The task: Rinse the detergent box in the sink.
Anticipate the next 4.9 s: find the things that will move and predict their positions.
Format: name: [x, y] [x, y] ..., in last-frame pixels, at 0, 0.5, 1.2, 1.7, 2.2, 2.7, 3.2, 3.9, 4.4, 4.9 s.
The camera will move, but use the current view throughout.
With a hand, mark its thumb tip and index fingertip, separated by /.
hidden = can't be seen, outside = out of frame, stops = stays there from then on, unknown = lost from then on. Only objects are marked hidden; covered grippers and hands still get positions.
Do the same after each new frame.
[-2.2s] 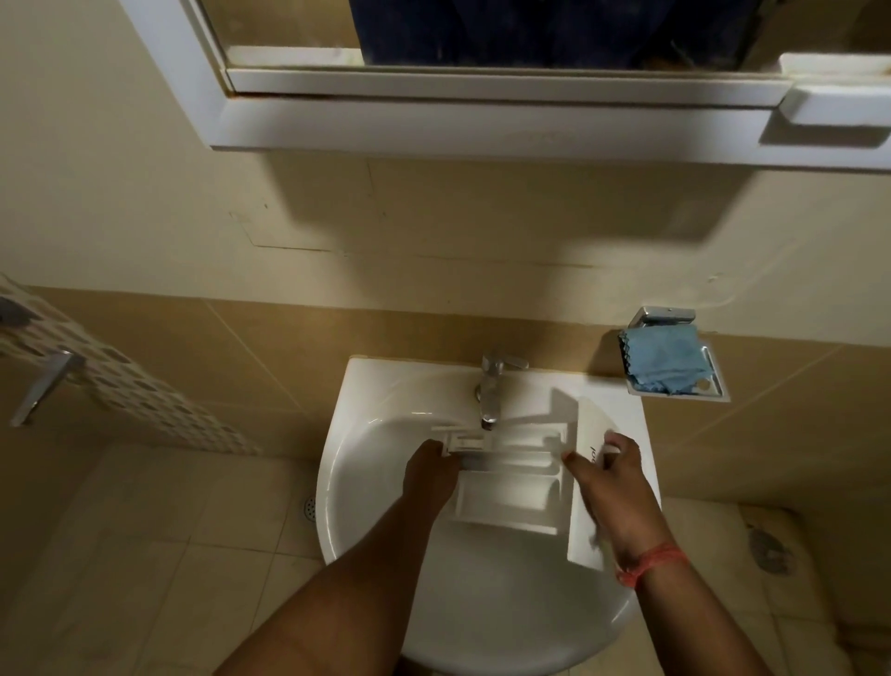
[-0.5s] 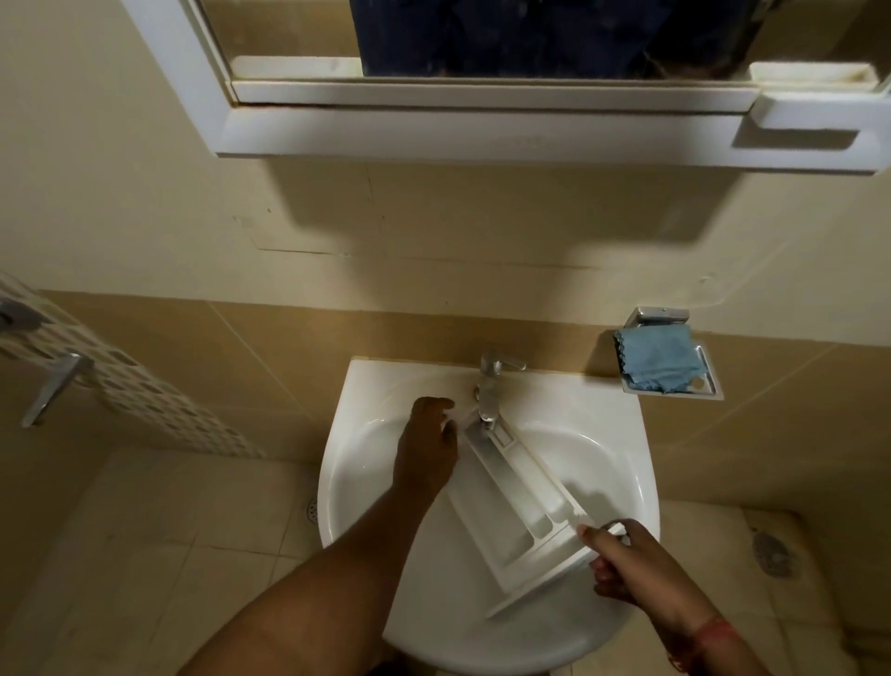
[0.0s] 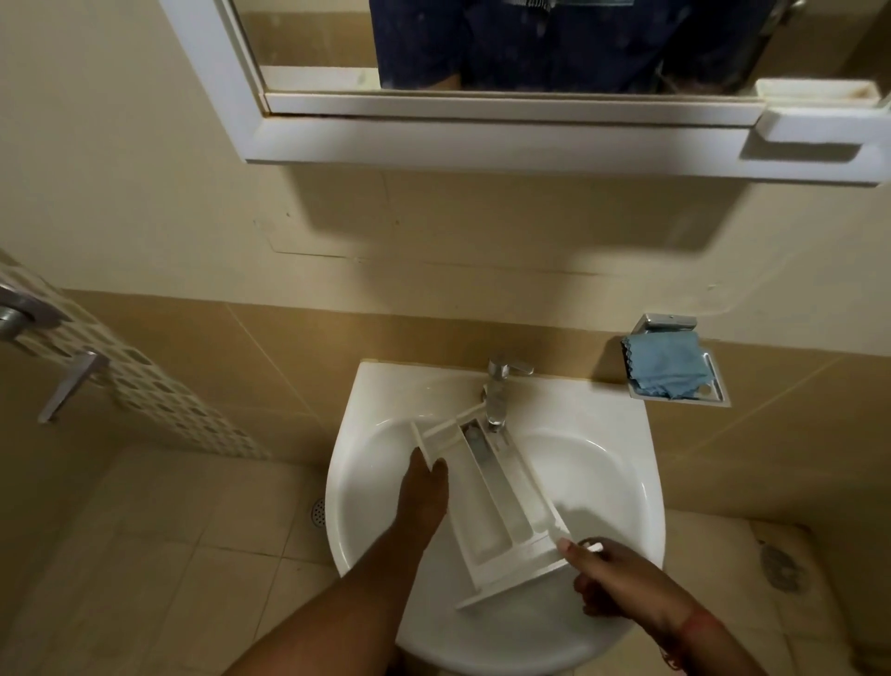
white Whirlpool detergent drawer: [497, 505] [495, 478] [513, 479] [504, 493] [476, 483] [466, 481] [471, 462] [508, 506] [499, 494] [501, 493]
left hand: [439, 459]/[433, 448] [444, 462]/[427, 439] [463, 482]/[446, 464] [450, 485]/[432, 469] [424, 479]/[398, 466] [428, 487]/[401, 469] [420, 487]/[421, 479] [458, 508]/[461, 502] [452, 499]/[460, 503] [378, 468]/[426, 481]
right hand: [559, 541]/[579, 568] [568, 500]/[583, 497] [603, 473]/[610, 464] [589, 496]/[599, 505] [558, 466]/[560, 454] [508, 444]/[502, 438] [421, 497]/[415, 495] [575, 486]/[585, 465] [567, 511]/[559, 468] [587, 538]/[598, 457]

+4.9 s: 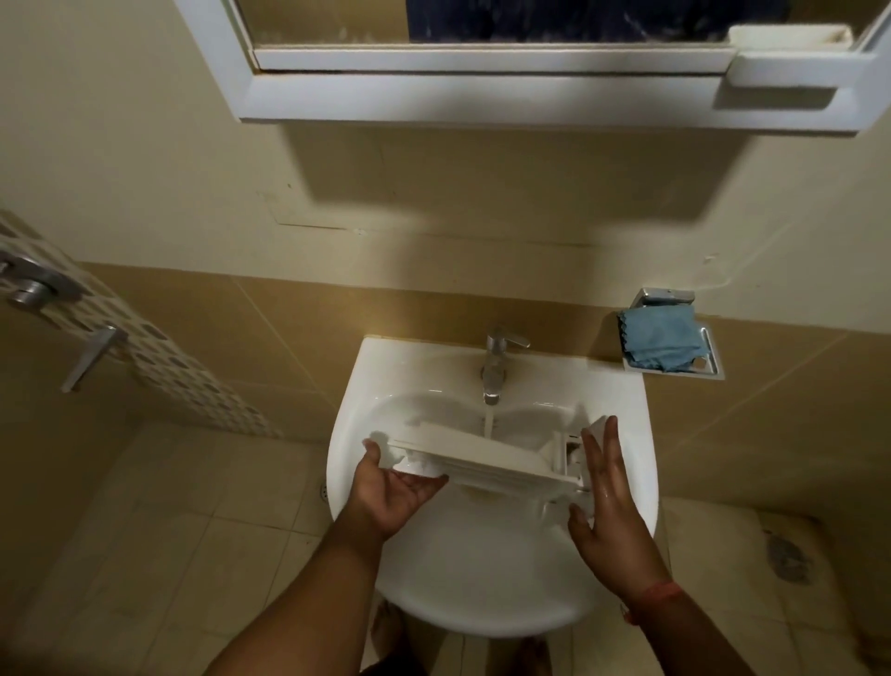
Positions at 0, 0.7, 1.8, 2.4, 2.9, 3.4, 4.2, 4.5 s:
white Whirlpool detergent drawer: [494, 461] [495, 483] [474, 477] [464, 463] [473, 471] [476, 470] [470, 473] [471, 463]
left hand: [377, 437]/[423, 450] [428, 458]/[431, 457] [427, 465]/[423, 428] [431, 458]/[428, 421] [423, 457]/[421, 419] [422, 459]/[419, 420] [423, 455]/[415, 415] [420, 446]/[409, 418]
right hand: [575, 505]/[587, 425] [567, 528]/[608, 468] [492, 409]/[487, 400] [461, 462]/[480, 427] [491, 405]/[484, 387] [494, 428]/[486, 421] [466, 423]/[455, 410] [451, 458]/[450, 471]

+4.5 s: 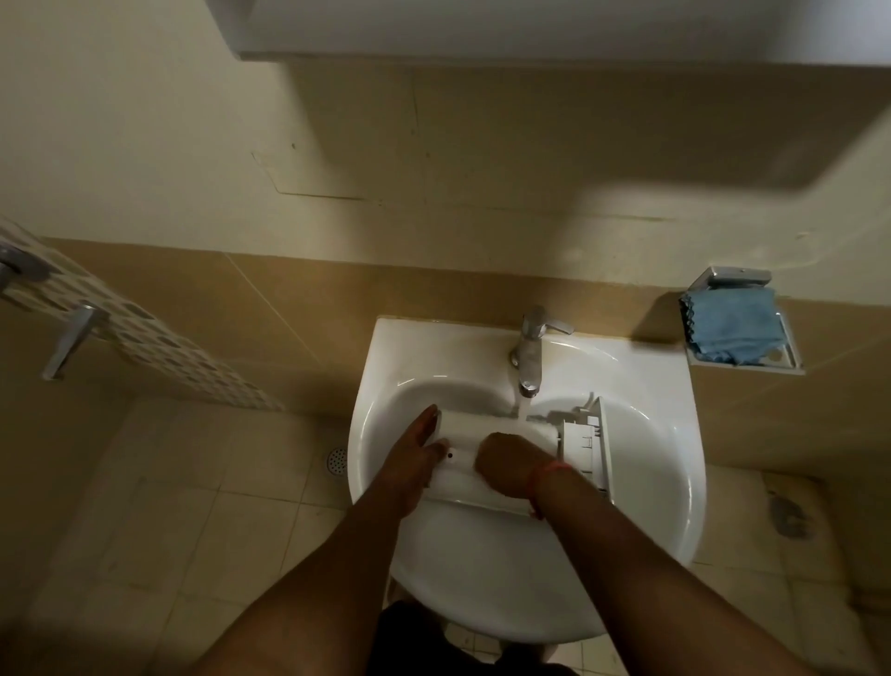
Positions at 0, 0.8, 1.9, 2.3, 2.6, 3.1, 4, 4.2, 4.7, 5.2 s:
white Whirlpool detergent drawer: [504, 457] [504, 463] [499, 465] stops
left hand: [447, 439]/[432, 407] [437, 431]/[427, 402] [424, 435]/[418, 407] [424, 437]/[418, 410] [422, 436]/[416, 410] [438, 432]/[414, 410] stops
right hand: [484, 454]/[481, 467] [529, 430]/[526, 441] [533, 446]/[536, 449] [545, 454]/[549, 420] [512, 507]/[547, 452] [547, 428]/[536, 419] [502, 491]/[534, 430] [502, 522]/[530, 468] [520, 472]/[527, 430] [514, 491]/[532, 418]

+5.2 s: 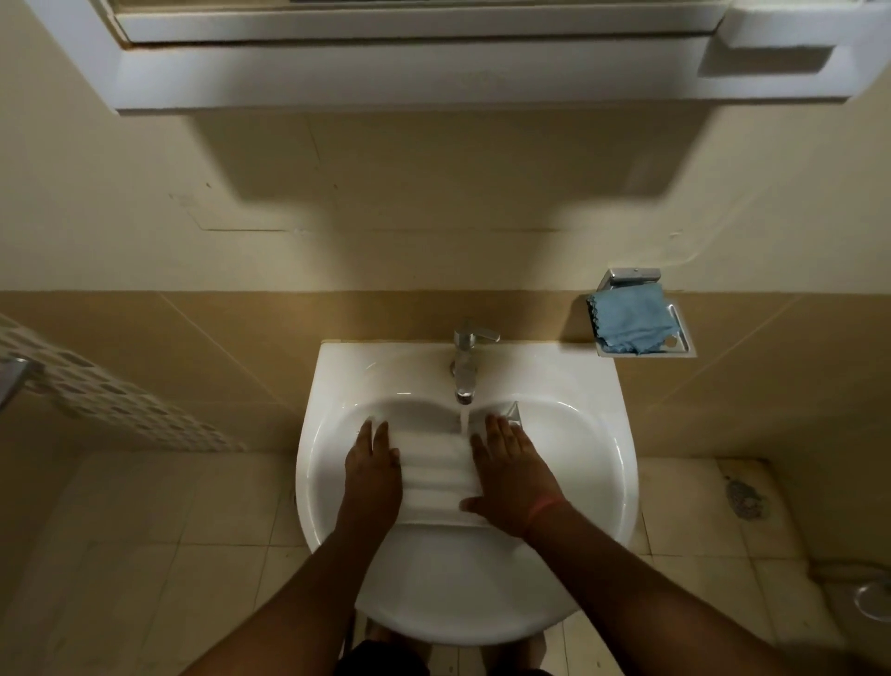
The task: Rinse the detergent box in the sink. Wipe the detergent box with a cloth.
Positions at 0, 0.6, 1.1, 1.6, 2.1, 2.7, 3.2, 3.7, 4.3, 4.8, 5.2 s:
white Whirlpool detergent drawer: [443, 477] [409, 478] [416, 479] [475, 475] [516, 457] [449, 470] [416, 485] [438, 506] [478, 487] [445, 461] [454, 468]
left hand: [392, 451]/[378, 423] [359, 429]/[331, 407] [372, 438]/[341, 406] [425, 457]/[414, 386] [493, 481]/[525, 414] [418, 563]/[453, 503] [414, 588]/[461, 530] [460, 597]/[502, 553] [423, 548]/[409, 501] [391, 496]/[370, 451] [398, 467]/[403, 452]
right hand: [461, 497]/[474, 424] [474, 480]/[466, 473] [490, 483]/[477, 473] [541, 486]/[529, 478] [535, 503]/[528, 493] [511, 482]/[497, 476] [512, 406]/[521, 377] [471, 380]/[461, 344] [562, 429]/[546, 443] [537, 441]/[540, 429] [484, 451]/[488, 435]

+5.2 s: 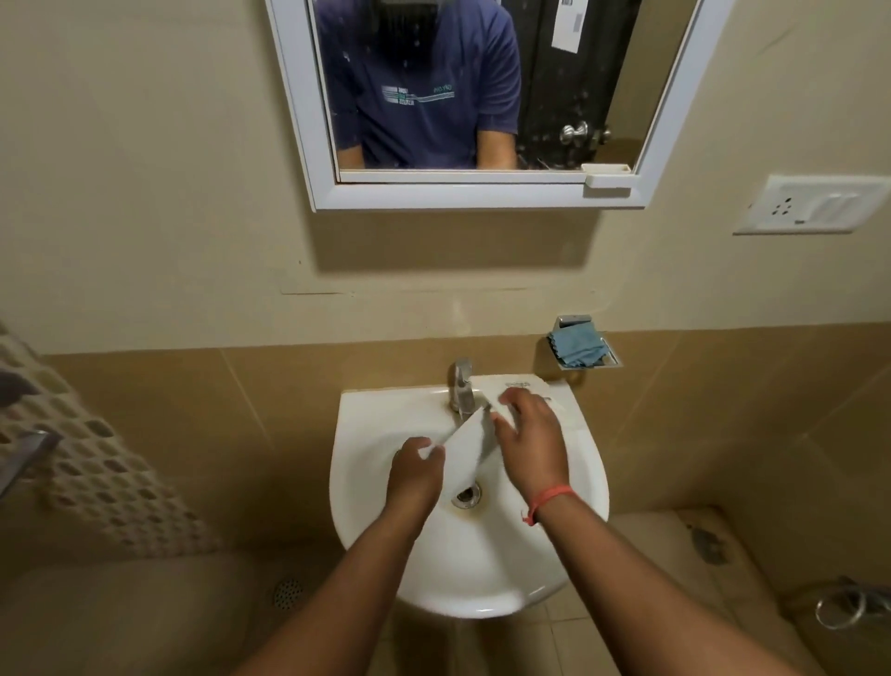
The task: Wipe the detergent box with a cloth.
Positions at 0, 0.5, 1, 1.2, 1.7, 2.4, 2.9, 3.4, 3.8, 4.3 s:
white Whirlpool detergent drawer: [476, 438] [517, 405] [523, 401] [534, 379] [532, 359] [534, 347] [532, 344] stops
left hand: [435, 444]/[434, 441] [467, 419]/[475, 416] [457, 373]/[473, 379] [466, 338]/[466, 340] [456, 287]/[477, 311] [457, 247]/[458, 262] [454, 251]/[440, 248] [451, 259]/[437, 257] [448, 252]/[430, 250] [452, 258]/[430, 253]
right hand: [497, 417]/[499, 405] [482, 445]/[483, 432] [575, 365]/[561, 357] [586, 340]/[574, 332] [593, 270]/[569, 298] [628, 267]/[581, 279] [628, 269]/[582, 281] [609, 267]/[573, 280] [608, 270]/[575, 280] [604, 274]/[573, 287]

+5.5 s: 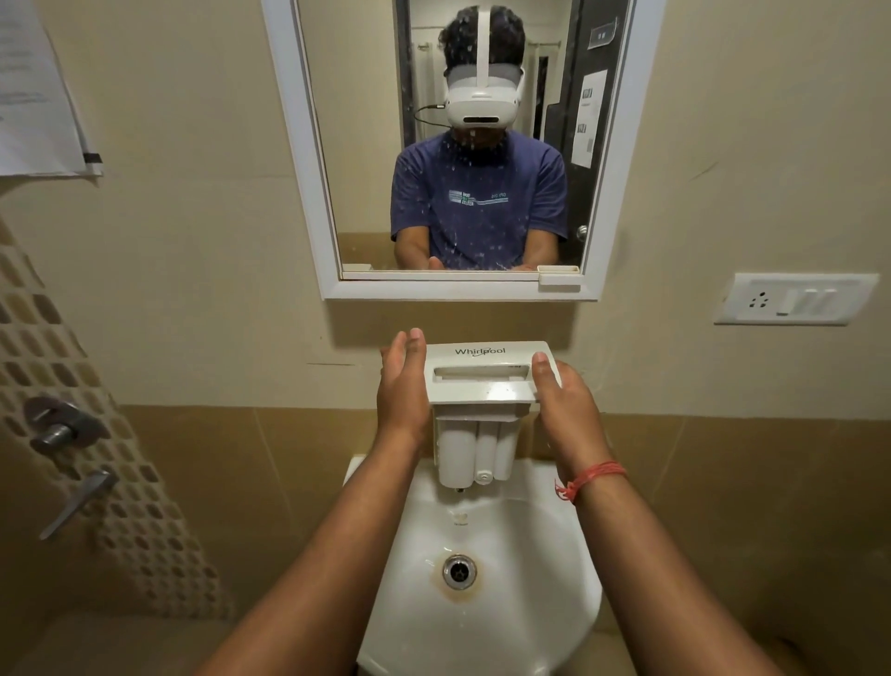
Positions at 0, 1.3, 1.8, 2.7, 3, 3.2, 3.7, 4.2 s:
white Whirlpool detergent drawer: [480, 407] [447, 447] [452, 465] outside outside outside outside [367, 536]
left hand: [416, 328]/[408, 328] [408, 392]/[399, 386] [413, 454]/[386, 421] outside outside outside outside [317, 564]/[264, 513]
right hand: [543, 351]/[527, 360] [506, 426]/[500, 410] [500, 462]/[500, 449] [250, 614]/[242, 586] outside/[88, 671] outside [229, 646]/[234, 613] [501, 445]/[505, 428]

